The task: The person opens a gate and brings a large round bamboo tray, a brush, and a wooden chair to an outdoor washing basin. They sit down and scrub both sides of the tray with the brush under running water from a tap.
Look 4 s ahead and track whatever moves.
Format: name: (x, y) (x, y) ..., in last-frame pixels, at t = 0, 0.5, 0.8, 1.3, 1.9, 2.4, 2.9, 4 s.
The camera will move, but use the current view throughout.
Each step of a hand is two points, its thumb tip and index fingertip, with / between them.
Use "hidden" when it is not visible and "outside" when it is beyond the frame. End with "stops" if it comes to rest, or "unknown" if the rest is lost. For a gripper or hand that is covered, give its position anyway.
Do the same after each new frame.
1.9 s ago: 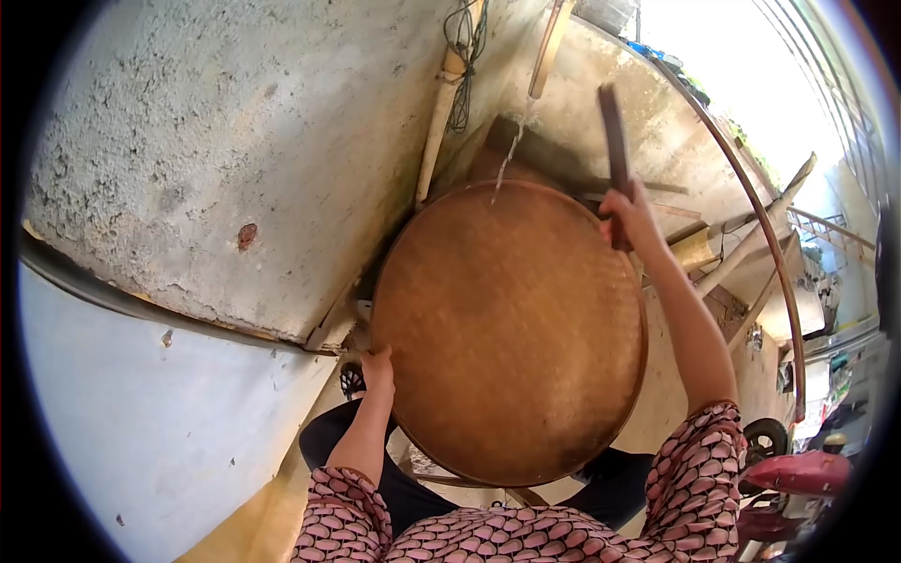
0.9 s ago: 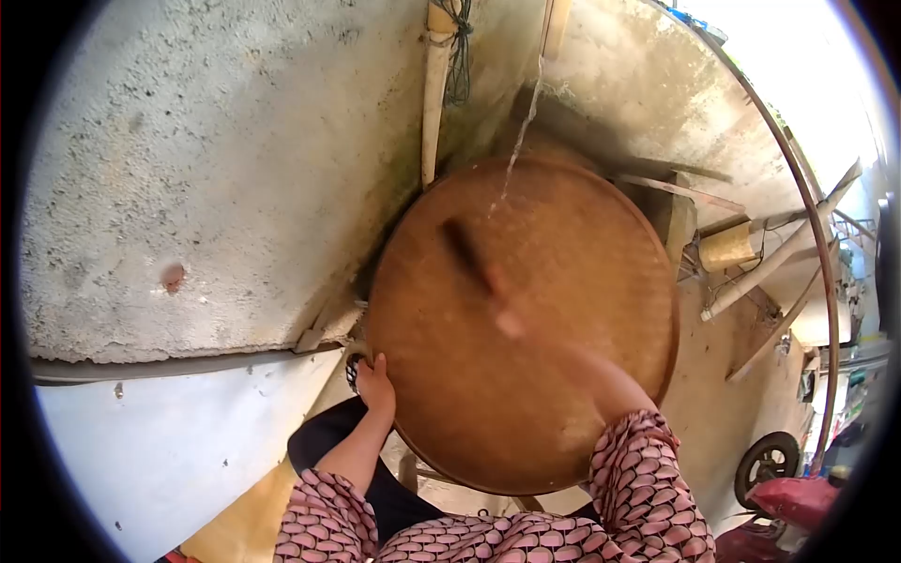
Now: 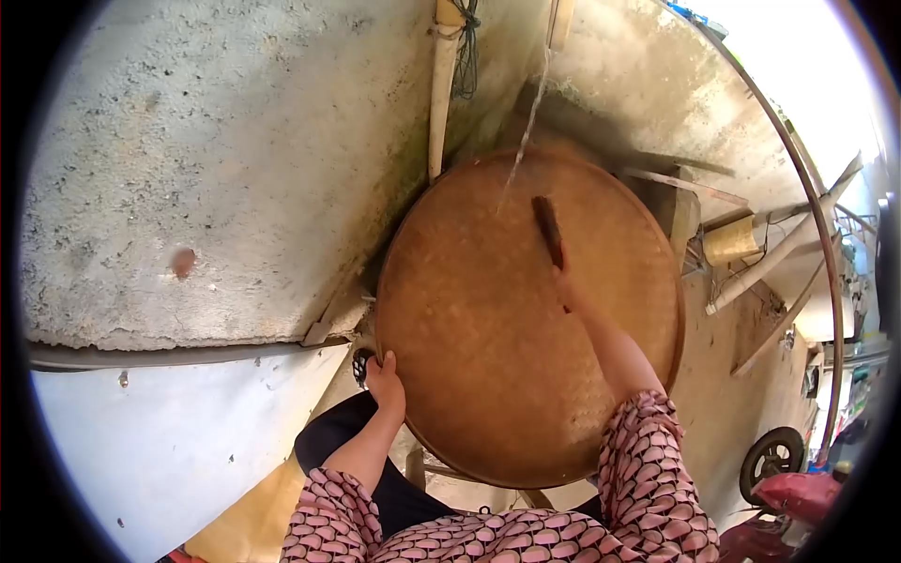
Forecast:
dark bamboo scrub brush: (555, 251) (459, 277) (463, 245) (485, 236) (564, 207) (532, 202) (476, 243) (451, 300)
right hand: (549, 264)/(556, 241) (493, 301)/(492, 271) (489, 273)/(488, 248) (494, 269)/(488, 249) (561, 217)/(569, 200) (520, 225)/(529, 198) (494, 277)/(496, 247) (480, 328)/(474, 296)

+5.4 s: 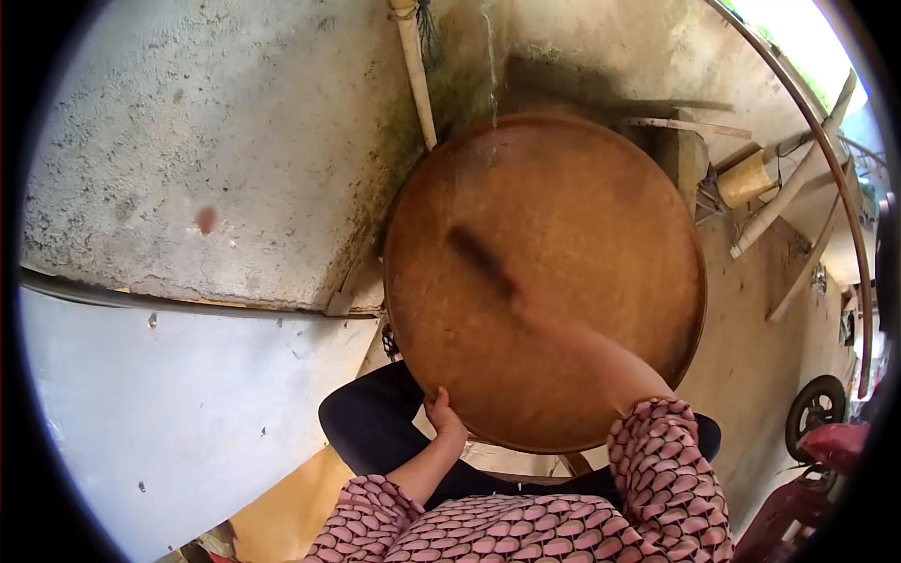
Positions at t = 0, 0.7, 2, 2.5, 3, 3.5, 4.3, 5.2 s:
large round bamboo tray: (545, 283) (542, 278) (554, 288) (545, 266) (540, 252) stops
dark bamboo scrub brush: (493, 270) (540, 246) (565, 225) (455, 218) (454, 245) (504, 171) (510, 180) (445, 238)
left hand: (442, 387)/(437, 382) (453, 389)/(447, 384) (427, 338)/(432, 338) (441, 341)/(441, 342) (454, 348)/(451, 346) stops
right hand: (519, 310)/(511, 279) (551, 282)/(547, 252) (562, 242)/(568, 219) (477, 245)/(474, 220) (491, 268)/(482, 236) (512, 191)/(512, 167) (511, 197)/(509, 170) (474, 254)/(468, 227)

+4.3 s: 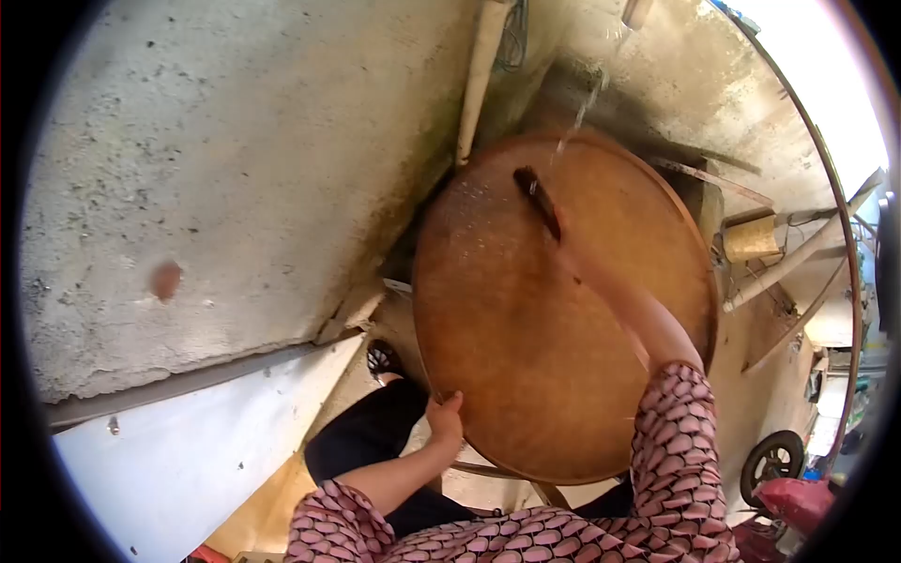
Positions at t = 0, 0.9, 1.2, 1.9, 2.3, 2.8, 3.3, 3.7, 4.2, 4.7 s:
large round bamboo tray: (565, 307) (562, 308) (567, 310) (581, 353) (578, 327) (579, 328) (575, 310) (579, 308) (573, 296) (581, 311)
dark bamboo scrub brush: (549, 218) (472, 279) (510, 213) (528, 358) (525, 297) (486, 339) (483, 318) (491, 275) (506, 272) (562, 240)
left hand: (458, 393)/(451, 383) (460, 393)/(456, 386) (458, 392)/(451, 384) (484, 455)/(471, 438) (524, 454)/(511, 445) (455, 385)/(435, 369) (465, 395)/(448, 370) (472, 399)/(457, 375) (481, 402)/(464, 378) (485, 398)/(464, 373)
right hand: (548, 239)/(550, 206) (505, 305)/(500, 270) (514, 235)/(518, 206) (543, 401)/(552, 365) (530, 334)/(544, 295) (522, 378)/(514, 338) (520, 359)/(513, 320) (511, 311)/(509, 273) (534, 308)/(533, 273) (560, 262)/(567, 234)

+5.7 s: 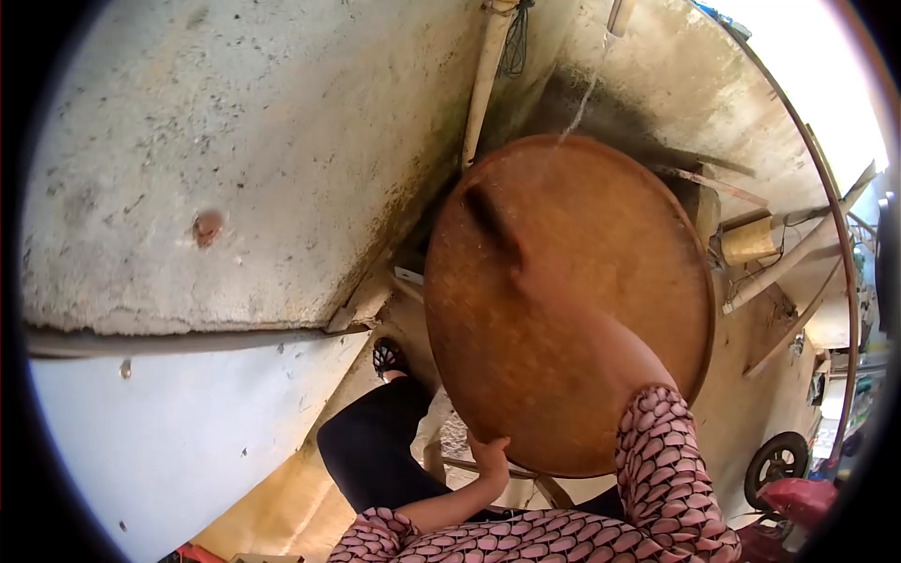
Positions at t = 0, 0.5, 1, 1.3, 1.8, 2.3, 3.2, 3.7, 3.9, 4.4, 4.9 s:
large round bamboo tray: (569, 305) (568, 297) (566, 297) (567, 297) (568, 298) (571, 299) (570, 300) (572, 303) (585, 308) (601, 323) (598, 339)
dark bamboo scrub brush: (501, 236) (481, 273) (492, 275) (480, 290) (509, 258) (573, 219) (487, 324) (525, 309) (559, 305) (609, 375) (533, 334)
left hand: (503, 439)/(476, 419) (512, 438)/(483, 421) (517, 440)/(486, 420) (516, 438)/(485, 418) (518, 441)/(487, 421) (520, 439)/(486, 418) (520, 439)/(492, 419) (518, 434)/(496, 414) (514, 423)/(494, 408) (464, 321)/(462, 315) (488, 408)/(483, 400)
right hand: (509, 283)/(513, 246) (513, 299)/(510, 264) (524, 303)/(516, 271) (518, 330)/(512, 297) (530, 305)/(524, 272) (566, 240)/(571, 214) (528, 341)/(525, 308) (548, 346)/(548, 312) (567, 339)/(576, 306) (604, 411)/(623, 385) (548, 372)/(563, 338)

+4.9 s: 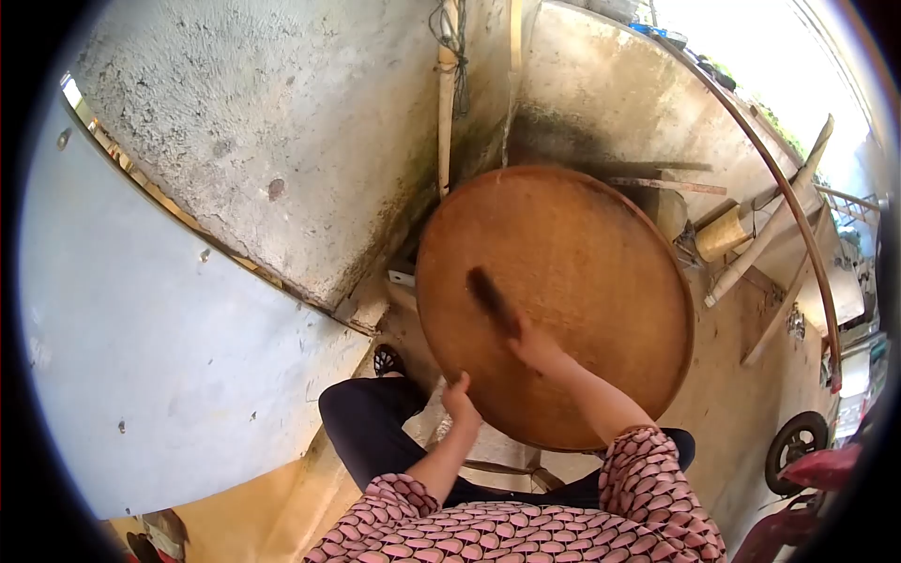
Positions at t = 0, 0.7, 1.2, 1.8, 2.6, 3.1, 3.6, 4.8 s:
large round bamboo tray: (555, 307) (536, 286) stops
dark bamboo scrub brush: (500, 310) (469, 287) (480, 241) (475, 253) (467, 288) (463, 287) (496, 248) (467, 275)
left hand: (466, 372)/(463, 369) (489, 400)/(478, 390) (492, 402)/(481, 392) (494, 398)/(483, 387) (494, 400)/(485, 389) (495, 397)/(488, 388) (498, 400)/(490, 390) (503, 394)/(492, 384)
right hand: (516, 339)/(527, 313) (501, 304)/(498, 277) (506, 260)/(506, 245) (501, 240)/(505, 227) (502, 306)/(501, 287) (495, 302)/(496, 287) (514, 273)/(519, 262) (495, 289)/(502, 279)

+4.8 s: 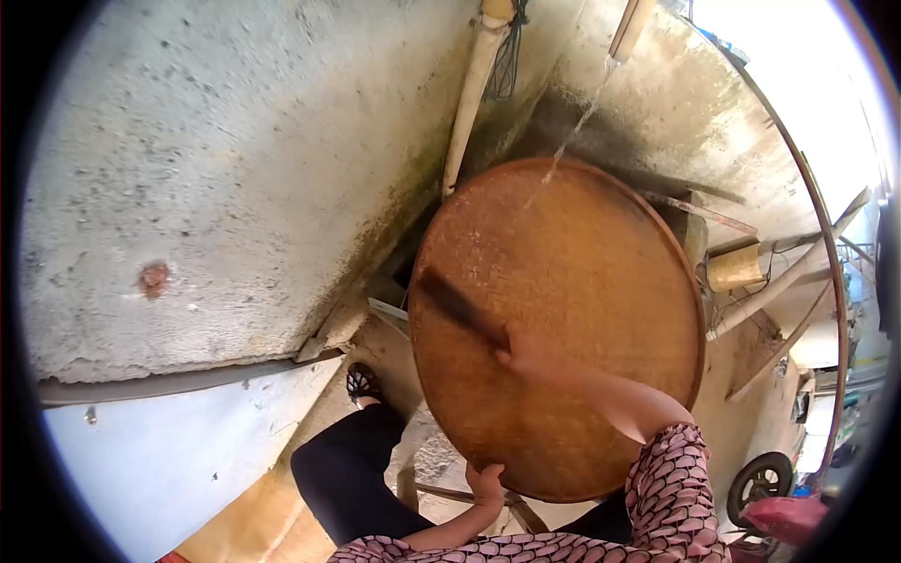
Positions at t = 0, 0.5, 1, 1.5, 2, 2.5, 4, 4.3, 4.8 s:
large round bamboo tray: (556, 328) (556, 327) (560, 329) (576, 352) (573, 346) (593, 361) (572, 341) stops
dark bamboo scrub brush: (470, 315) (490, 270) (521, 243) (460, 394) (534, 481) (597, 419) (490, 377) (528, 335) (470, 365)
left hand: (499, 462)/(487, 446) (498, 462)/(488, 445) (499, 463)/(486, 445) (522, 477)/(505, 461) (534, 495)/(532, 494) (455, 403)/(462, 400) (527, 475)/(524, 474) (526, 474)/(523, 477) (438, 362)/(434, 354)
right hand: (504, 340)/(514, 325) (518, 300)/(524, 288) (522, 283)/(530, 270) (461, 421)/(465, 414) (569, 506)/(571, 490) (602, 454)/(611, 444) (524, 394)/(527, 377) (535, 369)/(543, 354) (493, 405)/(500, 388)

